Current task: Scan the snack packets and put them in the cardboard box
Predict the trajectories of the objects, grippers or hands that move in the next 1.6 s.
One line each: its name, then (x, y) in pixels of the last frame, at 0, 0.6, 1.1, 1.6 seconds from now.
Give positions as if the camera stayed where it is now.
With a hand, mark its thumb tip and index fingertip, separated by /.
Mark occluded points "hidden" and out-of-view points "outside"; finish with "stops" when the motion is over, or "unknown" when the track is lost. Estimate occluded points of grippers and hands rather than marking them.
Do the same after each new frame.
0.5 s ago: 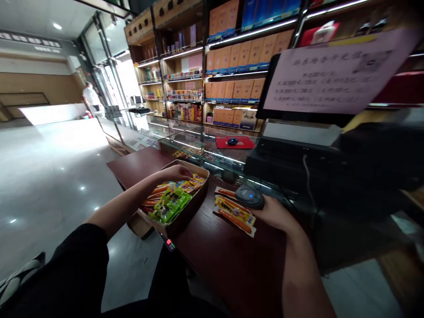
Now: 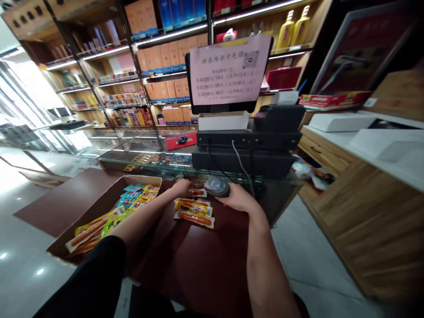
handheld barcode scanner: (217, 186) (211, 185) (200, 188) (195, 192)
yellow sausage snack packet: (194, 192) (179, 188) (165, 195) (133, 199)
left hand: (193, 195)/(194, 190) (184, 187)/(185, 185) (170, 195)/(172, 195) (137, 199)/(142, 196)
right hand: (216, 197)/(216, 189) (210, 196)/(208, 188) (197, 202)/(197, 191) (193, 207)/(191, 196)

